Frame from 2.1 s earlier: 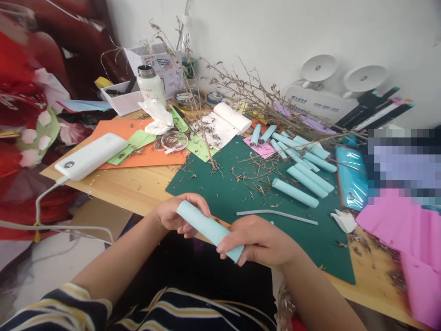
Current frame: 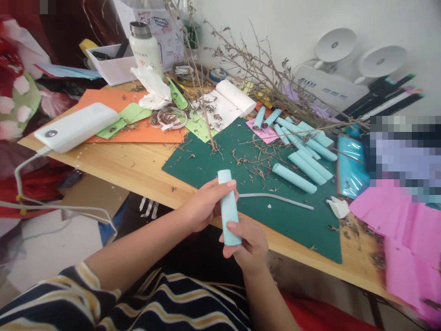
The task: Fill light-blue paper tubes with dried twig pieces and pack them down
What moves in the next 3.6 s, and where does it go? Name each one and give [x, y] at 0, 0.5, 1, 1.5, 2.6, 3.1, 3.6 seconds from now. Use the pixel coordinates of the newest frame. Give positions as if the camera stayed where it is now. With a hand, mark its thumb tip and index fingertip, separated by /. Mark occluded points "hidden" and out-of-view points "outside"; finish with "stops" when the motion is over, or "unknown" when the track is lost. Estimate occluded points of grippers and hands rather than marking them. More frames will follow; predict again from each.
light-blue paper tube: [229, 208] [212, 191] [209, 186] [224, 195] [221, 191] [209, 188] [212, 191]
left hand: [234, 180]/[235, 194] [214, 165]/[215, 179] [211, 162]/[214, 174] [228, 171]/[229, 184] [221, 163]/[223, 178] [203, 160]/[211, 172] [209, 165]/[215, 176]
right hand: [225, 257]/[228, 227] [230, 232]/[228, 227] [242, 210]/[253, 187] [225, 225]/[242, 193] [230, 240]/[238, 200] [229, 230]/[234, 207] [220, 218]/[230, 210]

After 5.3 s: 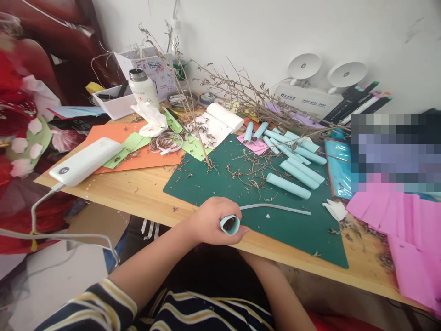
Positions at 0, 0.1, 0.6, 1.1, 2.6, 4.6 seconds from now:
light-blue paper tube: [230, 225] [223, 218] [222, 209] [222, 206] [226, 209] hidden
long translucent glue stick: [275, 207] [275, 207] [265, 205] [274, 170] [275, 168] [261, 163]
left hand: [244, 228]/[234, 230] [238, 220]/[227, 224] [236, 217]/[223, 216] [233, 214]/[223, 213] [231, 219]/[226, 216] unknown

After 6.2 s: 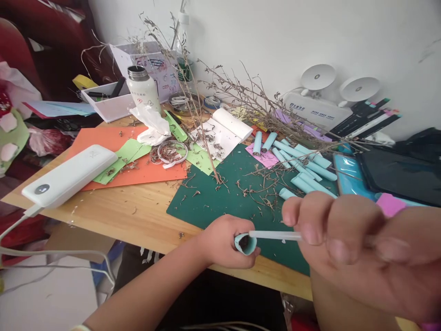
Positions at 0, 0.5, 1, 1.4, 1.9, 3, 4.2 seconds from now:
long translucent glue stick: [345, 239] [391, 243] [316, 279] [300, 251] [305, 240] [251, 252] [268, 240]
left hand: [252, 254]/[243, 250] [253, 253]/[244, 249] [263, 258]/[244, 249] [257, 252]/[242, 248] [257, 250]/[243, 247] [257, 250]/[242, 246] [254, 251]/[243, 246]

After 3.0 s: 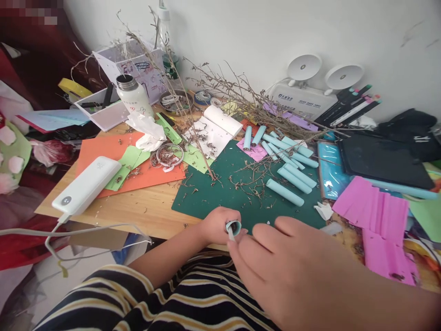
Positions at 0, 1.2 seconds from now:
long translucent glue stick: [233, 238] [243, 230]
right hand: [252, 260]/[242, 253] [280, 251]/[264, 246]

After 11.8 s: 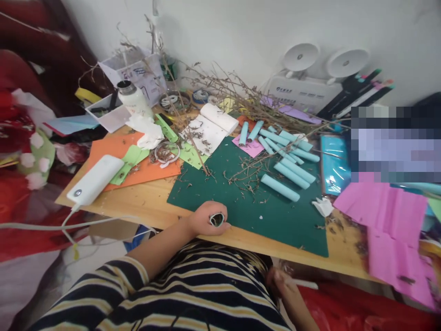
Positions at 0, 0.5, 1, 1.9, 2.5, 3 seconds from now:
long translucent glue stick: hidden [297, 258] [271, 217] [244, 200] [252, 205] [256, 207]

